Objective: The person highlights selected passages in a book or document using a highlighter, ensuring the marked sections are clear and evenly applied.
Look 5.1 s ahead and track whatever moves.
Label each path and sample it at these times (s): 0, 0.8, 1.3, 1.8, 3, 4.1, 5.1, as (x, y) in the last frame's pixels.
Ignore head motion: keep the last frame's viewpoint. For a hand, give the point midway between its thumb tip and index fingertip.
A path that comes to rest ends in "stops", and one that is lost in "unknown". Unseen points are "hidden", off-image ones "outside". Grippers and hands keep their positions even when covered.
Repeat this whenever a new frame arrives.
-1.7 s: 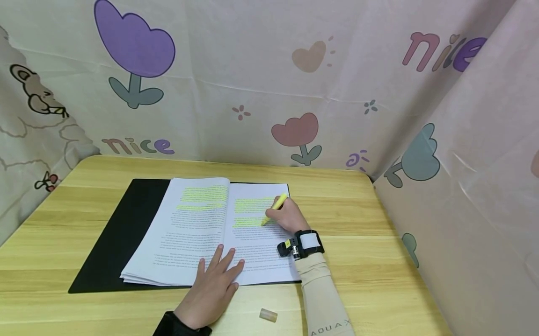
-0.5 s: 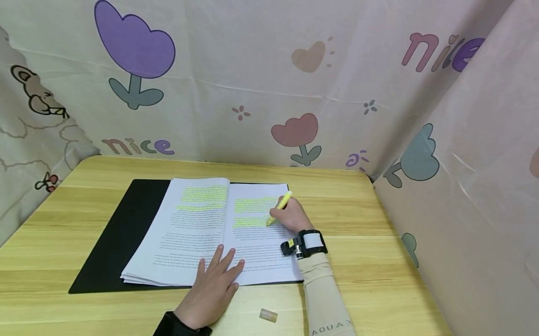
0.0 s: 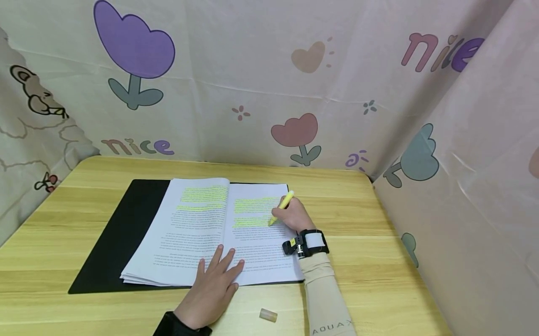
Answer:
yellow highlighter: (281, 208) (285, 207) (287, 207) (290, 208) (292, 204) (252, 215) (252, 215)
right hand: (274, 214) (276, 214) (278, 213) (281, 214) (282, 209) (241, 220) (239, 222)

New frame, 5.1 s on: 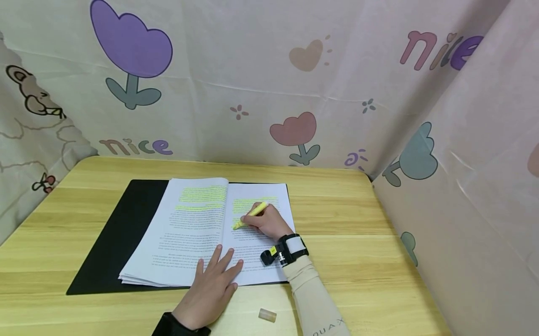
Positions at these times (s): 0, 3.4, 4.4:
right hand: (238, 222) (245, 219) (250, 218)

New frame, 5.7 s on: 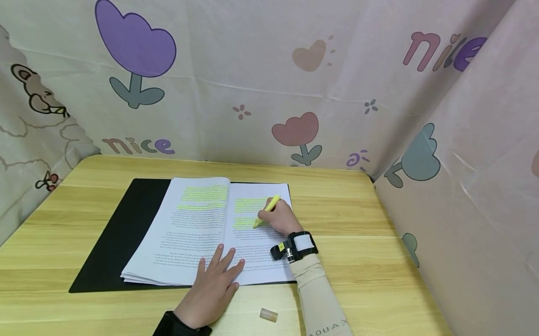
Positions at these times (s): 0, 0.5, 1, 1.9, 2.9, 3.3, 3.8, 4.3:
yellow highlighter: (267, 211) (267, 211) (268, 210) (270, 210) (273, 210) (274, 210) (277, 209) (279, 208)
right hand: (259, 217) (260, 216) (260, 216) (262, 215) (264, 215) (266, 215) (269, 215) (271, 215)

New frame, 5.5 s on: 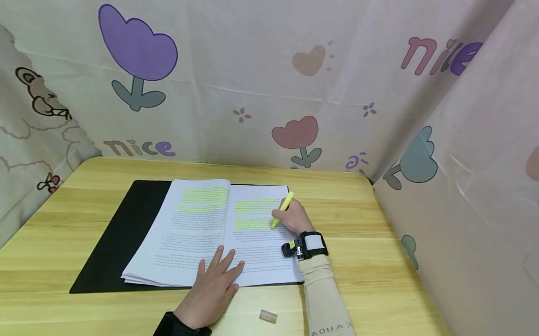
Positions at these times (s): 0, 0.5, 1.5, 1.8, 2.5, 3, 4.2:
yellow highlighter: (282, 210) (284, 210) (288, 209) (288, 209) (292, 209) (299, 207) (252, 218)
right hand: (274, 216) (275, 215) (277, 215) (278, 215) (282, 214) (290, 209) (241, 222)

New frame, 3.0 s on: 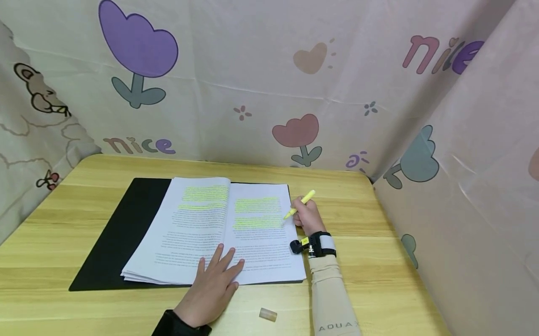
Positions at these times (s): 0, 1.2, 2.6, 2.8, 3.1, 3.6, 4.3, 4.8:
yellow highlighter: (299, 205) (252, 217) (252, 217) (253, 217) (254, 217) (256, 216) (259, 216) (261, 215)
right hand: (290, 208) (241, 221) (241, 222) (242, 223) (243, 222) (246, 221) (249, 220) (251, 220)

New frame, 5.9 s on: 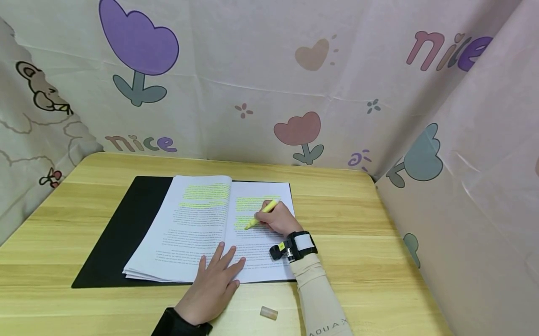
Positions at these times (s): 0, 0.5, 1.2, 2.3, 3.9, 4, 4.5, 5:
yellow highlighter: (262, 215) (262, 214) (263, 213) (266, 212) (272, 212) stops
right hand: (252, 218) (252, 218) (254, 218) (257, 216) (264, 215) stops

